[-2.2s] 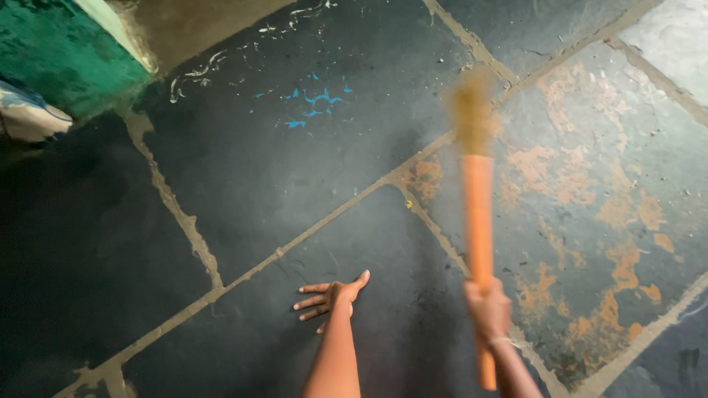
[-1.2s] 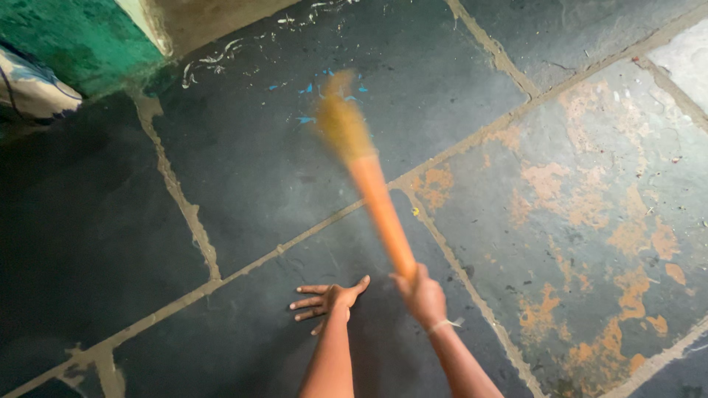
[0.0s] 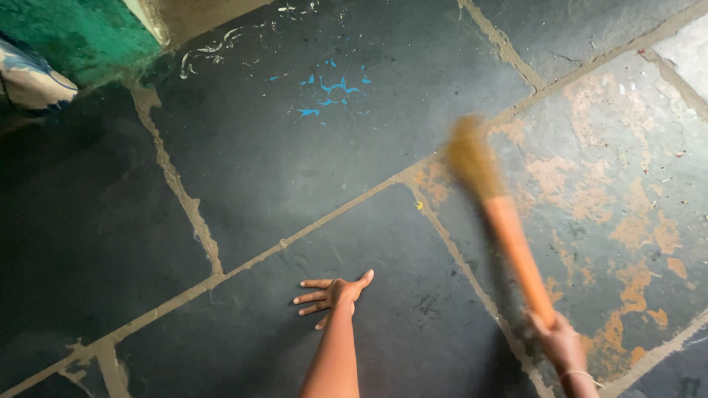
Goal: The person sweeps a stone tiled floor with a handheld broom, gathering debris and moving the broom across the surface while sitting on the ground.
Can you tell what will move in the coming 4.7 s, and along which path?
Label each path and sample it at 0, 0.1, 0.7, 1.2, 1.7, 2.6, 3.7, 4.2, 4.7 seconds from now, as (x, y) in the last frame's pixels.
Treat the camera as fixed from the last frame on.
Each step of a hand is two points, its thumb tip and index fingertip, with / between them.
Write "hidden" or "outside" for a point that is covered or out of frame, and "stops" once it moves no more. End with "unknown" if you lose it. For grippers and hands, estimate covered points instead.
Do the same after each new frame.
grass broom with orange handle: (519, 253) (569, 254) (378, 203) (351, 186) (396, 147) (537, 158) (488, 108) (228, 145) (473, 107)
left hand: (372, 270)/(300, 285) (371, 271)/(300, 286) (371, 272)/(297, 286) (373, 273)/(300, 288) (371, 270)/(297, 285) (359, 257)/(314, 244) (355, 182)/(287, 193) (351, 182)/(291, 197) (313, 134)/(274, 153)
right hand: (527, 311)/(538, 314) (551, 297)/(561, 321) (412, 259)/(434, 255) (373, 245)/(394, 243) (432, 190)/(435, 192) (536, 192)/(541, 206) (473, 152)/(482, 160) (273, 163)/(281, 154) (456, 135)/(459, 147)

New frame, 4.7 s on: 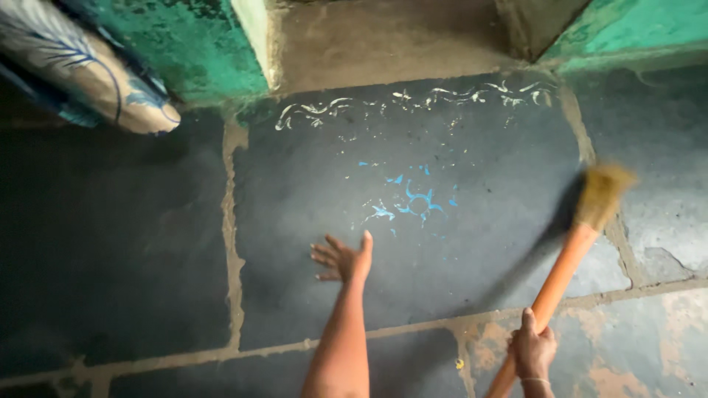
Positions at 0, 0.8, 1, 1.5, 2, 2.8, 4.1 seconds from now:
grass broom with orange handle: (553, 285) (509, 216) (436, 167) (292, 16) (386, 149) (344, 94) (375, 153)
left hand: (369, 236)/(324, 235) (366, 200)/(301, 192) (365, 200)/(301, 194) (364, 205)/(299, 198) (362, 207)/(299, 200) (361, 209)/(296, 202) (360, 214)/(296, 205)
right hand: (522, 307)/(520, 318) (488, 282)/(515, 273) (456, 220)/(472, 192) (315, 56)/(317, 36) (378, 187)/(394, 180) (367, 140)/(368, 106) (368, 196)/(372, 192)

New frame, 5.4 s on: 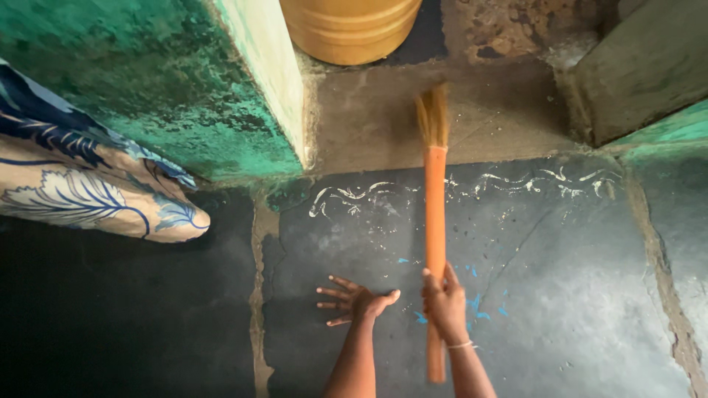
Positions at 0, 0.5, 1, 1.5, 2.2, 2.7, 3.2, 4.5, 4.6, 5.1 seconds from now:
grass broom with orange handle: (435, 230) (419, 201) (457, 253) (472, 165) (489, 209) (386, 226) (511, 307) (523, 296) (589, 340) (444, 351)
left hand: (398, 293)/(327, 278) (396, 291)/(324, 279) (397, 293)/(325, 280) (394, 297)/(324, 282) (393, 294)/(322, 280) (390, 290)/(319, 275) (384, 284)/(312, 271) (381, 292)/(307, 279) (383, 294)/(307, 280) (361, 291)/(305, 268)
right hand: (425, 269)/(433, 257) (406, 238)/(414, 229) (436, 291)/(437, 288) (461, 198)/(460, 206) (474, 242)/(471, 255) (392, 293)/(409, 294) (477, 337)/(476, 350) (519, 356)/(527, 362) (557, 377)/(555, 387) outside

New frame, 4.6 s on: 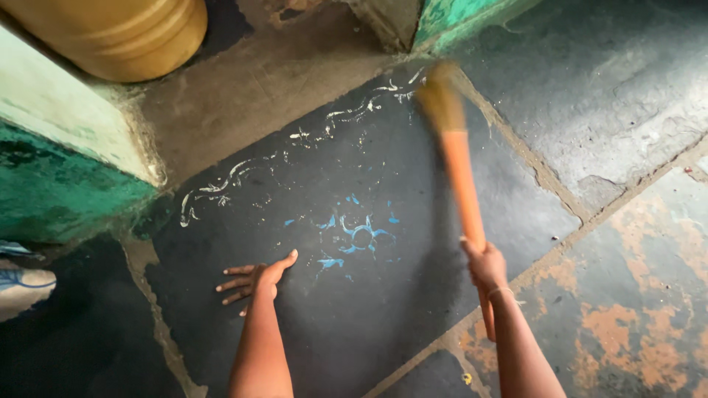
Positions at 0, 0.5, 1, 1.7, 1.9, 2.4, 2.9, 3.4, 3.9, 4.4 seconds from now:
grass broom with orange handle: (466, 197) (363, 267) (465, 272) (574, 307) (495, 292) (518, 308) (670, 376) outside (530, 368) (640, 327)
left hand: (296, 250)/(222, 274) (279, 260)/(218, 266) (264, 245)/(234, 244) (404, 287)/(367, 271) (448, 342)/(396, 297) (434, 327)/(394, 300) (422, 309)/(390, 294) (439, 303)/(404, 288) (469, 379)/(420, 312) (469, 383)/(418, 313)
right hand: (457, 238)/(464, 249) (403, 317)/(419, 297) (474, 337)/(486, 338) (557, 340)/(559, 355) (517, 363)/(524, 369) (535, 388)/(549, 388) outside outside outside (637, 381)/outside

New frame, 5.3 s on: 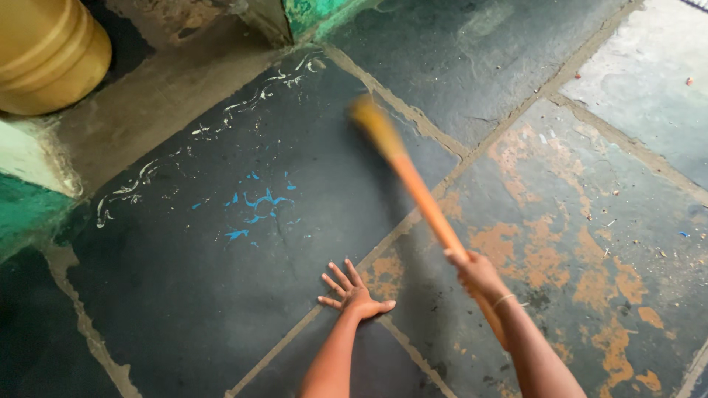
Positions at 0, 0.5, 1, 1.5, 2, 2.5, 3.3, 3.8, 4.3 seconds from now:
grass broom with orange handle: (433, 213) (383, 200) (481, 178) (426, 212) (354, 227) (486, 192) (499, 172) (486, 223) (537, 206)
left hand: (395, 306)/(342, 261) (394, 308)/(341, 263) (391, 306)/(338, 262) (390, 305)/(339, 260) (391, 307)/(338, 261) (391, 308)/(337, 263) (390, 309)/(336, 265) (389, 305)/(337, 261) (449, 269)/(423, 235)
right hand: (448, 252)/(453, 263) (397, 242)/(417, 240) (466, 200)/(475, 221) (452, 257)/(469, 256) (390, 269)/(407, 262) (462, 219)/(470, 238) (477, 195)/(485, 206) (509, 274)/(513, 274) (558, 250)/(570, 245)

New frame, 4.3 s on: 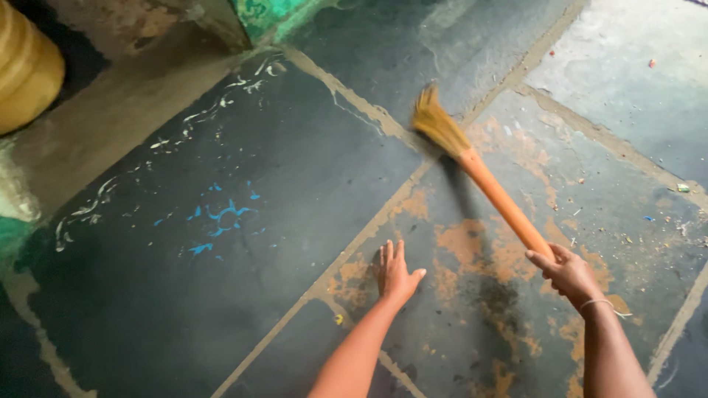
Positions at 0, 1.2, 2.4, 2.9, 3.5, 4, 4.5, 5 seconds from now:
grass broom with orange handle: (509, 210) (604, 177) (627, 124) (478, 119) (508, 110) (386, 85) (437, 112) (556, 141)
left hand: (424, 273)/(398, 239) (439, 279)/(422, 226) (447, 212)/(398, 173) stops
right hand: (528, 255)/(542, 248) (674, 212)/(672, 214) (686, 139)/(706, 143) (513, 164)/(526, 159) (502, 160)/(514, 166) (408, 124)/(420, 120) (452, 160)/(465, 161) (542, 174)/(547, 194)

